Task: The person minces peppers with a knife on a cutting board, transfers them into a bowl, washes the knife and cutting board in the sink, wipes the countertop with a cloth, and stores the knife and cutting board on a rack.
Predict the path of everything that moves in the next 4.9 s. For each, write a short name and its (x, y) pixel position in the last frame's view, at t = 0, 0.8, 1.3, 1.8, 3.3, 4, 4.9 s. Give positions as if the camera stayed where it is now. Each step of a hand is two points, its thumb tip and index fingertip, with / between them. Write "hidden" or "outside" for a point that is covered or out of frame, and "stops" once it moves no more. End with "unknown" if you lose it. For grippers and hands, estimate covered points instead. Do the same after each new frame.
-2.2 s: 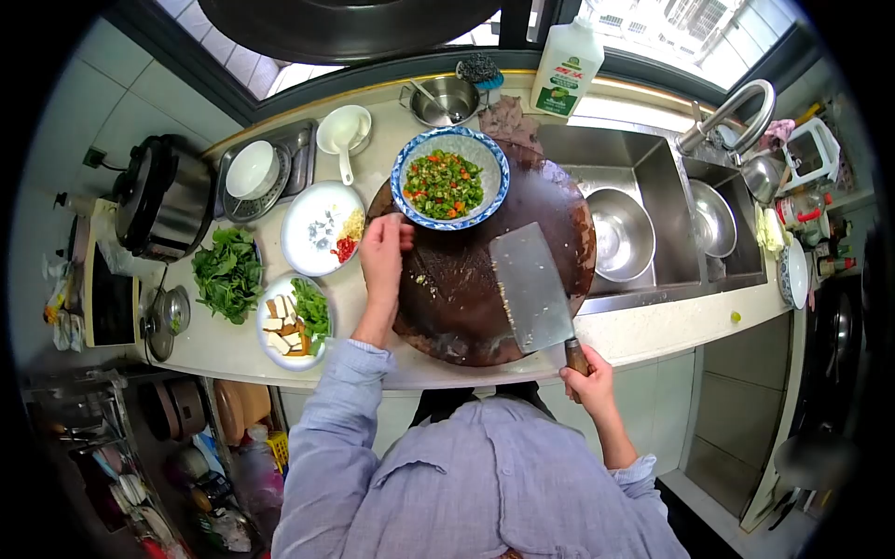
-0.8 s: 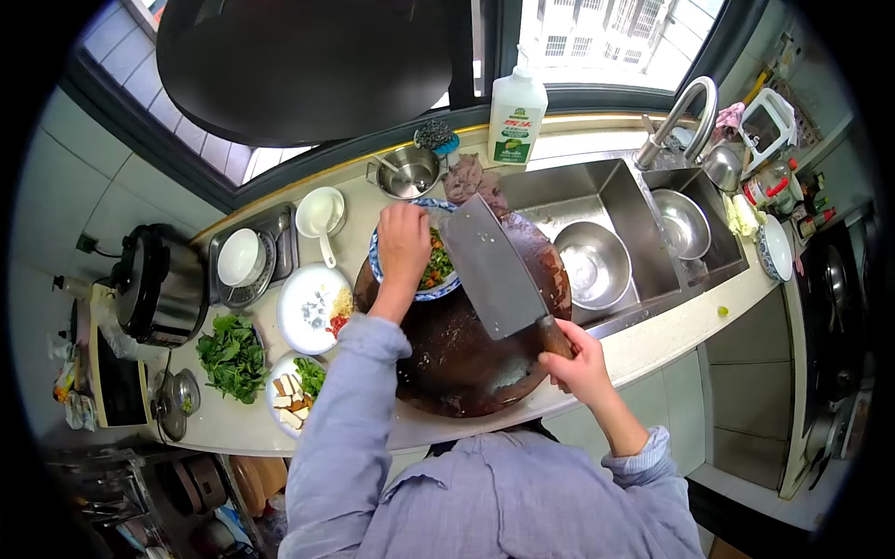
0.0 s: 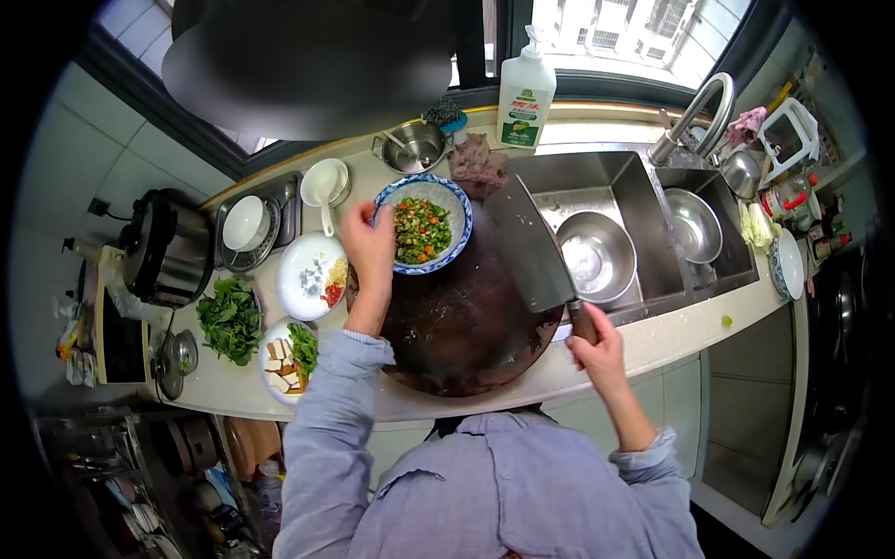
cleaver with wooden handle: (533, 252) (501, 274) (486, 261) (494, 244) stops
blue patterned bowl of minced peppers: (421, 224) (260, 357) (233, 396) stops
left hand: (383, 209)/(375, 212) (263, 393)/(269, 384) (238, 417)/(240, 412) (276, 379)/(283, 379) (626, 213)/(627, 209) (630, 259)/(621, 239) (348, 332)/(359, 329)
right hand: (572, 338)/(579, 303) (530, 344)/(547, 302) (506, 331)/(526, 292) (601, 248)/(605, 238) (639, 210)/(629, 203) (629, 231)/(623, 227) (544, 294)/(558, 234)

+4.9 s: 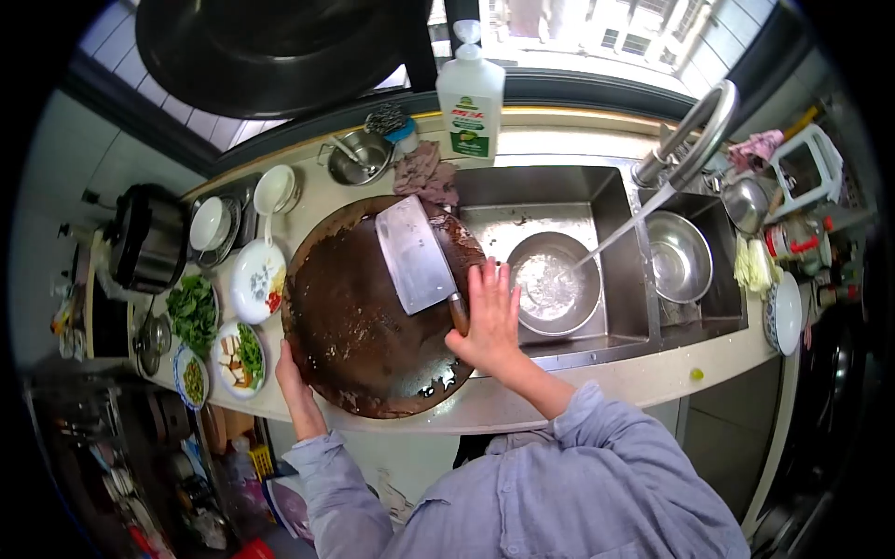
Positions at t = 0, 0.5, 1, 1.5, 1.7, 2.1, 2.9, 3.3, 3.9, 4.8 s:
cleaver with wooden handle: (417, 260) (486, 254) (599, 243) (606, 269) (578, 287) (581, 283) (594, 271) (647, 242) (597, 261) (624, 239)
round wooden cutting board: (385, 306) (437, 321) (541, 293) (538, 276) stops
left hand: (280, 339)/(295, 336) (351, 374)/(345, 356) (484, 309)/(481, 297) (498, 276)/(487, 275) (493, 273)/(483, 273) (579, 262)/(566, 241) (514, 252)/(488, 230) (606, 300)/(588, 271) (568, 201)/(561, 201) (595, 253)/(585, 239)
right hand: (459, 332)/(482, 267) (543, 309)/(556, 267) (625, 292)/(632, 287) (633, 324)/(640, 310) (627, 337)/(628, 315) (625, 335)/(621, 303) (640, 316)/(636, 283) (674, 300)/(676, 267) (618, 310)/(621, 282) (646, 289)/(649, 256)

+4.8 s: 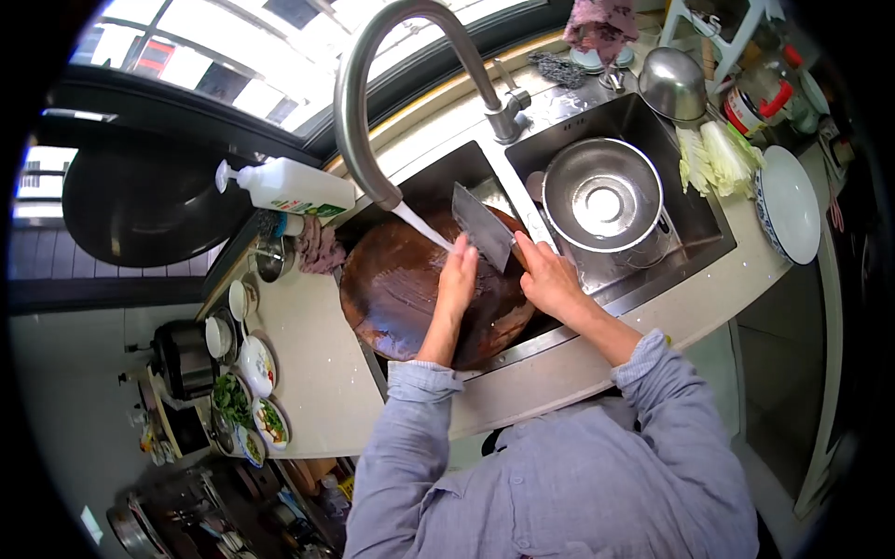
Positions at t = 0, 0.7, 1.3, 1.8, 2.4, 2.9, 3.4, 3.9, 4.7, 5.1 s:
cleaver with wooden handle: (485, 228) (383, 274) (476, 250) (505, 228) (506, 213) (437, 307) (443, 274) (440, 282) (391, 302) (420, 256)
left hand: (471, 251)/(465, 237) (318, 247)/(328, 243) (419, 237)/(424, 229) (453, 304)/(434, 280) (477, 262)/(471, 247) (396, 249)/(398, 229) (403, 301)/(380, 284) (422, 282)/(414, 267) (333, 285)/(328, 278) (429, 315)/(402, 290)
right hand: (529, 274)/(522, 233) (430, 291)/(424, 255) (519, 297)/(517, 258) (560, 274)/(548, 236) (559, 263)/(552, 228) (490, 339)/(481, 297) (511, 310)/(496, 271) (502, 321)/(493, 299) (447, 336)/(429, 308) (465, 284)/(463, 261)

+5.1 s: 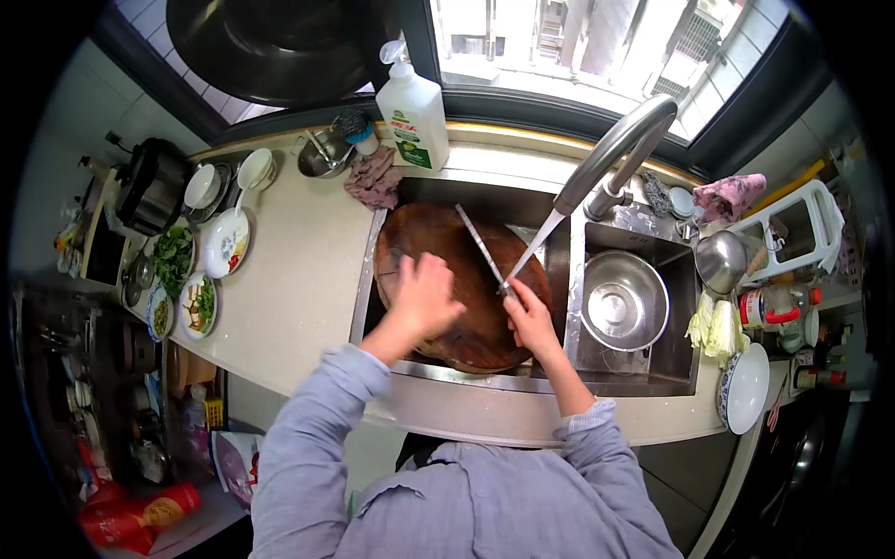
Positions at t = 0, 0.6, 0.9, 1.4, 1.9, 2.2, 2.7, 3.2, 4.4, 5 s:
cleaver with wooden handle: (484, 253) (513, 281) (499, 283) (487, 279) (520, 298) (511, 301) (500, 302) (500, 294) (424, 335) (364, 378)
round wooden cutting board: (463, 286) (463, 286) (463, 286) (463, 286) (463, 286) (463, 286) (463, 286) (463, 286) (393, 343) (340, 376)
small green grape: (612, 430) (612, 430) (612, 430) (612, 430) (613, 429) (607, 404) (591, 534) hidden hidden hidden
left hand: (460, 306)/(446, 269) (451, 286)/(454, 278) (498, 269)/(496, 258) (509, 308)/(497, 301) (519, 315)/(513, 306) (512, 321)/(506, 312) (506, 321)/(501, 311) (509, 322)/(504, 310) (389, 390)/(357, 351) (244, 493)/(238, 488)
right hand: (509, 300)/(513, 280) (550, 322)/(529, 318) (543, 330)/(519, 326) (501, 361)/(512, 329) (625, 422)/(627, 411) (609, 413)/(612, 397) (644, 511)/(625, 504) (637, 222)/(627, 214) (459, 414)/(454, 395) (409, 377)/(379, 389)

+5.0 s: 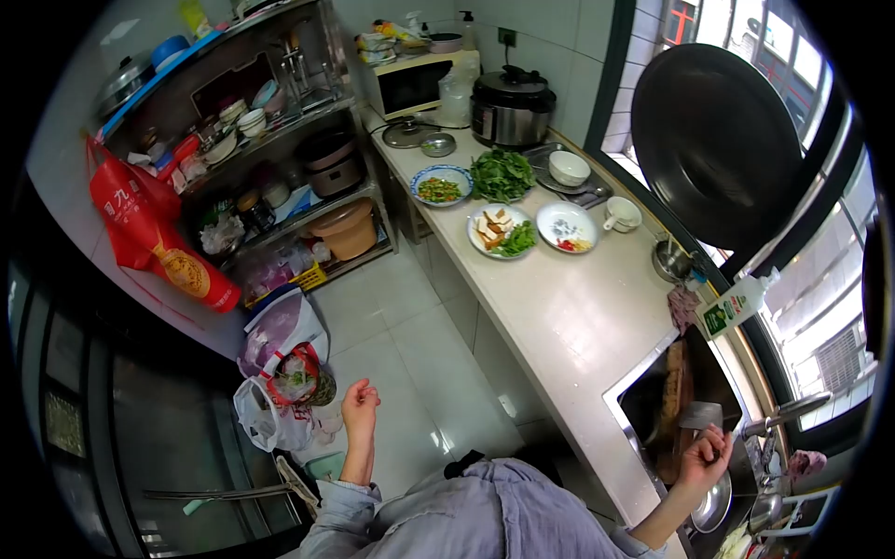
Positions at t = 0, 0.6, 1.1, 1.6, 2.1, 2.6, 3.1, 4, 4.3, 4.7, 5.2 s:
cleaver with wooden handle: (701, 416) (683, 291) (388, 89) (269, 53) (270, 41) (270, 42) hidden hidden hidden hidden hidden
left hand: (372, 391)/(367, 379) (363, 290)/(363, 284) (336, 229)/(336, 226) (284, 74)/(291, 75) (289, 44)/(293, 42) (281, 56)/(286, 57) (273, 82)/(274, 83) (393, 220)/(397, 221) (474, 291)/(482, 293) (605, 322)/(617, 318) (672, 320)/(681, 318)
right hand: (732, 430)/(722, 425) (664, 280)/(654, 279) (410, 130)/(415, 113) (294, 60)/(284, 53) (287, 42)/(284, 37) (274, 36)/(271, 31) (272, 47)/(269, 44) (413, 234)/(417, 227) (475, 341)/(480, 336) (553, 394)/(558, 393) (645, 403)/(659, 395)

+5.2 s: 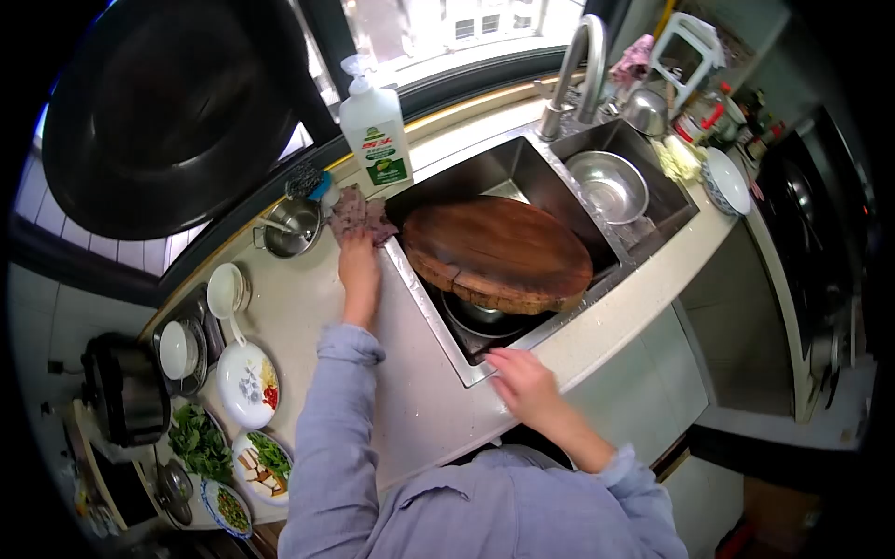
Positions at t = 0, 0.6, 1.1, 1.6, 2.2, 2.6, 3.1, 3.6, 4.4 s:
round wooden cutting board: (496, 254) (496, 254) (496, 254) (496, 254) (496, 254) (496, 254) (496, 254) (499, 256) (487, 316)
mauve dishcloth: (361, 218) (348, 434) (359, 277) (489, 371) (597, 260) (570, 247) (505, 388) (345, 301) (345, 301)
left hand: (373, 248)/(371, 232) (390, 462)/(375, 450) (369, 319)/(366, 297) (512, 413)/(519, 396) (611, 241)/(610, 242) (575, 210)/(576, 207) (528, 341)/(530, 331) (439, 264)/(439, 270) (428, 409)/(411, 385)
right hand: (498, 378)/(492, 359) (395, 458)/(368, 439) (379, 323)/(376, 288) (536, 404)/(528, 381) (618, 243)/(614, 227) (579, 192)/(576, 187) (559, 339)/(548, 329) (582, 251)/(590, 249) (600, 280)/(590, 267)

